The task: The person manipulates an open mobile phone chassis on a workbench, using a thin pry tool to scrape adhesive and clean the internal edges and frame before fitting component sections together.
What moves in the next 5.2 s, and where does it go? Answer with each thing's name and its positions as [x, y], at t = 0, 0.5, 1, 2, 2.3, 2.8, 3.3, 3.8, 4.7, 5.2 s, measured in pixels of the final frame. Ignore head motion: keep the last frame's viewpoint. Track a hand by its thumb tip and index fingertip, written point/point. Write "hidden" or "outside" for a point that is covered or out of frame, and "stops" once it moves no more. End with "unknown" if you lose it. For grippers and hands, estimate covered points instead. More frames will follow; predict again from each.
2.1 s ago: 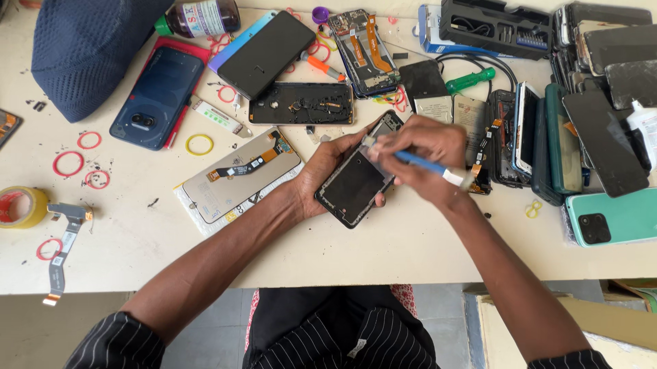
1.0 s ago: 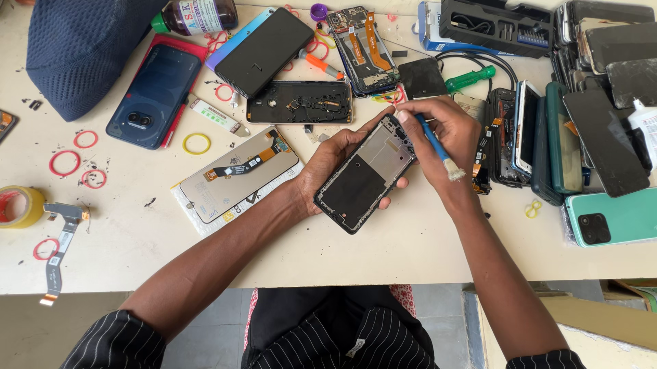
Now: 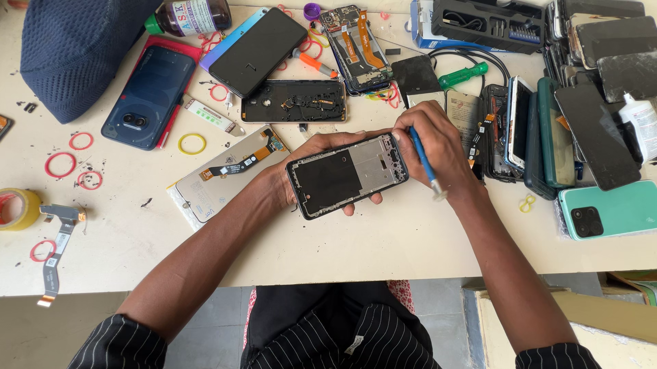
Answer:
open black phone chassis: [347, 176] [346, 186] [346, 191] [362, 188] stops
blue-handled pry tool: [422, 156] [463, 125] [426, 134] [398, 163] [380, 169] [374, 174] [410, 151] [380, 167] [407, 152] [405, 153]
left hand: [359, 132]/[395, 138] [356, 123]/[379, 127] [365, 126]/[373, 142] [329, 124]/[364, 137] [325, 122]/[365, 135] [326, 129]/[363, 134] [327, 133]/[366, 135] stops
right hand: [396, 131]/[401, 128] [443, 88]/[425, 113] [385, 126]/[394, 121] [359, 149]/[364, 140] [346, 155]/[350, 146] [342, 161]/[346, 153] [370, 139]/[374, 136] [343, 156]/[347, 151] [363, 141]/[370, 140] [367, 141]/[371, 139]

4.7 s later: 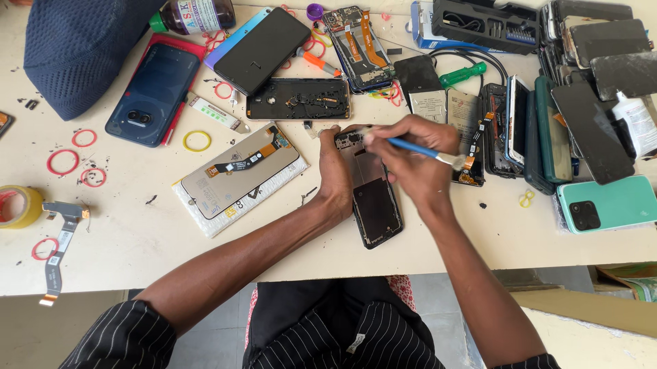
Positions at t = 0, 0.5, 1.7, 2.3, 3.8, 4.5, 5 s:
blue-handled pry tool: [413, 148] [410, 148] [420, 135] [410, 145] [406, 157] [405, 155] [398, 142]
left hand: [334, 129]/[371, 136] [337, 127]/[371, 131] [353, 112]/[375, 148] [358, 117]/[386, 143] [350, 128]/[373, 145] [343, 125]/[375, 140] [334, 122]/[372, 136]
right hand: [370, 137]/[377, 136] [374, 137]/[377, 135] [380, 133]/[384, 124] [370, 141]/[376, 135] [371, 140]/[378, 141] [368, 139]/[377, 139] [357, 131]/[366, 133]

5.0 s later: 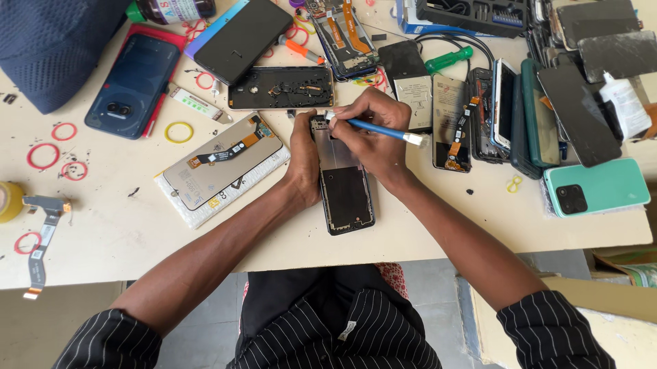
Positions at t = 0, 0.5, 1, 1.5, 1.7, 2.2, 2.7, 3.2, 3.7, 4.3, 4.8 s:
blue-handled pry tool: [376, 128] [381, 127] [358, 137] [366, 139] [380, 127] [361, 132] [374, 128] [385, 117] [357, 130] [360, 130] [387, 110]
left hand: [312, 110]/[352, 124] [304, 106]/[350, 119] [296, 105]/[336, 120] [303, 110]/[338, 122] [306, 113]/[346, 120] [302, 112]/[342, 119] [302, 112]/[344, 122] [302, 114]/[351, 123] [299, 112]/[342, 124] [301, 108]/[337, 126] [302, 113]/[347, 128]
right hand: [334, 118]/[342, 120] [336, 119]/[345, 115] [322, 130]/[327, 127] [330, 126]/[336, 126] [343, 118]/[349, 120] [322, 129]/[332, 128] [335, 117]/[341, 120] [345, 111]/[351, 113] [323, 131]/[326, 130] [324, 128]/[327, 128] [348, 107]/[355, 112]

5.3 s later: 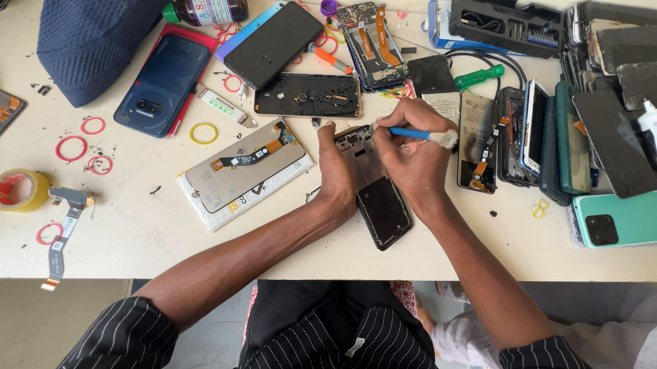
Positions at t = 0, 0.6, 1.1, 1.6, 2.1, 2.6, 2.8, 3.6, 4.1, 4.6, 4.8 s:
open black phone chassis: [374, 187] [364, 169] [380, 169] [378, 172] [381, 173] [380, 171] [380, 168] [376, 165] [378, 169] [379, 165] [381, 170]
blue-handled pry tool: [410, 132] [423, 128] [438, 148] [425, 155] [402, 177] [396, 184] [402, 175] [411, 163] [403, 180] [403, 178] [401, 184]
left hand: [330, 126]/[377, 134] [293, 107]/[361, 116] [357, 99]/[420, 141] [375, 124]/[402, 134] [370, 136]/[405, 144] [370, 142]/[403, 124] [366, 143]/[398, 124] [366, 144]/[391, 123] [375, 143]/[402, 117] [372, 150]/[396, 124] [381, 151]/[410, 121]
right hand: [379, 125]/[386, 130] [395, 121]/[384, 129] [401, 137]/[389, 133] [416, 136]/[389, 146] [366, 179]/[368, 169] [359, 189]/[362, 181] [363, 177]/[366, 166] [371, 158]/[376, 156] [359, 171]/[366, 168] [362, 168]/[368, 168] [360, 187]/[366, 182]

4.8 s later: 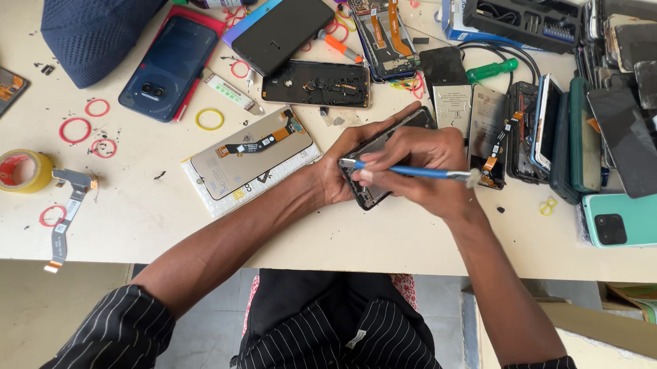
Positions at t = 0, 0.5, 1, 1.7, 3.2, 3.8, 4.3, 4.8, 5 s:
blue-handled pry tool: [410, 171] [440, 148] [418, 168] [436, 153] [429, 162] [439, 153] [444, 140] [436, 149] [422, 162]
left hand: [390, 138]/[421, 108] [388, 122]/[421, 105] [386, 127]/[415, 103] [383, 129]/[412, 104] [380, 113]/[409, 129] [384, 116]/[406, 140] [380, 113]/[403, 138] [378, 111]/[404, 131] [375, 113]/[401, 132]
right hand: [368, 174]/[374, 168] [400, 133]/[401, 129] [378, 159]/[385, 153] [397, 140]/[405, 140] [395, 147]/[402, 141] [408, 133]/[412, 130] [407, 126]/[413, 125] [398, 134]/[404, 135] [393, 145]/[397, 144]

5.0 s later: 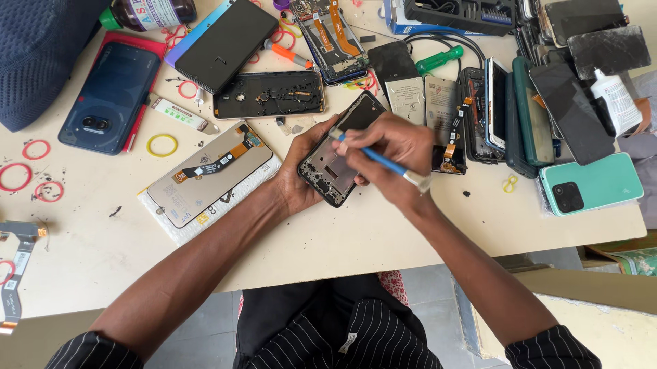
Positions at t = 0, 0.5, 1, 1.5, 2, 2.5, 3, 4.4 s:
open black phone chassis: [346, 149] [349, 148] [349, 150] [355, 142] [358, 154] [356, 155] [362, 160] [352, 156]
blue-handled pry tool: [380, 160] [389, 148] [398, 135] [361, 189] [370, 179] [368, 161] [403, 139] [414, 135]
left hand: [330, 116]/[358, 132] [334, 117]/[360, 138] [335, 119]/[360, 140] [324, 126]/[354, 114] [331, 130]/[357, 121] [328, 127]/[357, 123] [342, 128]/[374, 140] [342, 121]/[374, 132]
right hand: [349, 147]/[353, 145] [355, 131]/[360, 131] [360, 125]/[367, 126] [325, 181]/[332, 181] [326, 190]/[337, 182] [328, 182]/[334, 173] [362, 127]/[369, 125] [376, 120]/[382, 121]

